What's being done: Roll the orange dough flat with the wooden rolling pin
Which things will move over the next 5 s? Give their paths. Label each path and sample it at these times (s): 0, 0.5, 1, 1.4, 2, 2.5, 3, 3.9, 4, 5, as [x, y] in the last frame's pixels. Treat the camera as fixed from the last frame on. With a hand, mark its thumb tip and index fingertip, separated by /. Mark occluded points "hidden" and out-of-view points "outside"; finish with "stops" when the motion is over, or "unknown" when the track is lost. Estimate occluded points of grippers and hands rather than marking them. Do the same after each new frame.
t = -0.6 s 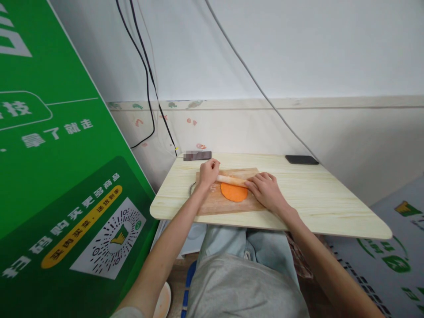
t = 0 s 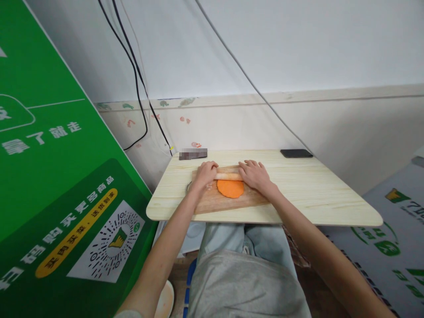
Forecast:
right hand: [241, 168]/[240, 164] [243, 177]/[243, 170] [241, 174]/[241, 171] [240, 167]/[240, 163] [243, 167]/[243, 165] [243, 165]/[243, 169] [247, 162]/[245, 166] [247, 166]/[243, 163] stops

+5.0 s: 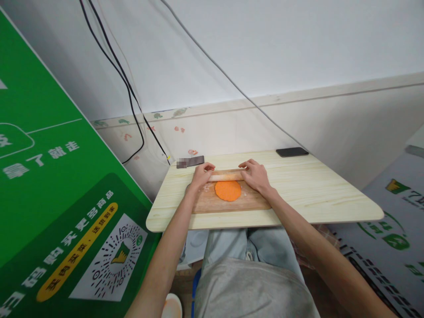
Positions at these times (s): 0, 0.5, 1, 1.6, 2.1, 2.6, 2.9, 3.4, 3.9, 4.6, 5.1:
wooden rolling pin: [227, 178] [228, 177] [227, 178] [226, 179] [227, 179] [228, 182] [227, 184] [228, 185] [229, 187] [228, 179] [229, 183]
right hand: [244, 170]/[239, 167] [244, 166]/[243, 170] [241, 165]/[244, 174] [241, 169]/[239, 171] [242, 169]/[238, 162] [242, 174]/[241, 168] [242, 178]/[239, 174] [240, 178]/[239, 177] [241, 178]/[237, 172] [236, 164]/[237, 160] [238, 170]/[238, 165]

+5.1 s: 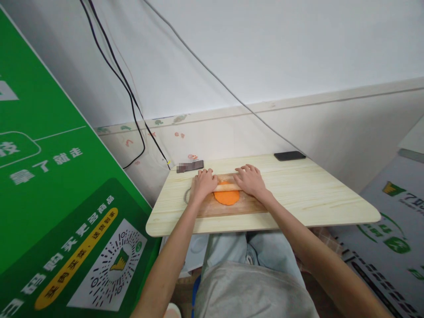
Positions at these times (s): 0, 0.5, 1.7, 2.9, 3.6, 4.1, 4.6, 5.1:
left hand: [214, 175]/[213, 173] [215, 184]/[215, 183] [218, 175]/[215, 177] [221, 179]/[219, 177] [221, 174]/[218, 172] [222, 176]/[219, 175] stops
right hand: [237, 174]/[237, 169] [238, 184]/[237, 179] [234, 173]/[236, 172] [231, 175]/[235, 175] [231, 169]/[235, 167] [232, 172]/[235, 172] [235, 180]/[236, 180] [231, 176]/[234, 175]

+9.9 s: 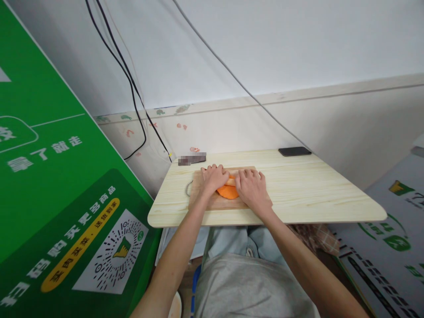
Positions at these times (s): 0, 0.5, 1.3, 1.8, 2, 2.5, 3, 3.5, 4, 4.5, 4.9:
right hand: [239, 176]/[240, 177] [238, 174]/[239, 174] [237, 168]/[239, 168] [239, 176]/[240, 176] [239, 177]/[240, 177] [236, 168]/[240, 168] [236, 166]/[238, 166] [238, 170]/[240, 171] [235, 177]/[237, 177] [235, 168]/[238, 169] [236, 167]/[238, 166]

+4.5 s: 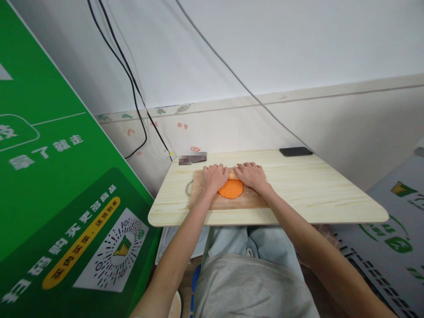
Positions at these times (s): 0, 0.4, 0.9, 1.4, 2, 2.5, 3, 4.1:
wooden rolling pin: [233, 176] [233, 176] [233, 177] [232, 186] [231, 176] [230, 178] [230, 189] [231, 185]
left hand: [224, 167]/[221, 172] [224, 168]/[221, 172] [226, 172]/[224, 176] [230, 190]/[227, 178] [225, 168]/[224, 167] [224, 170]/[223, 172] [223, 192]/[219, 180] [227, 188]/[226, 176]
right hand: [236, 168]/[238, 168] [236, 167]/[239, 166] [238, 170]/[238, 168] [240, 181]/[239, 173] [238, 167]/[237, 163] [238, 170]/[237, 165] [239, 192]/[237, 177] [233, 187]/[232, 175]

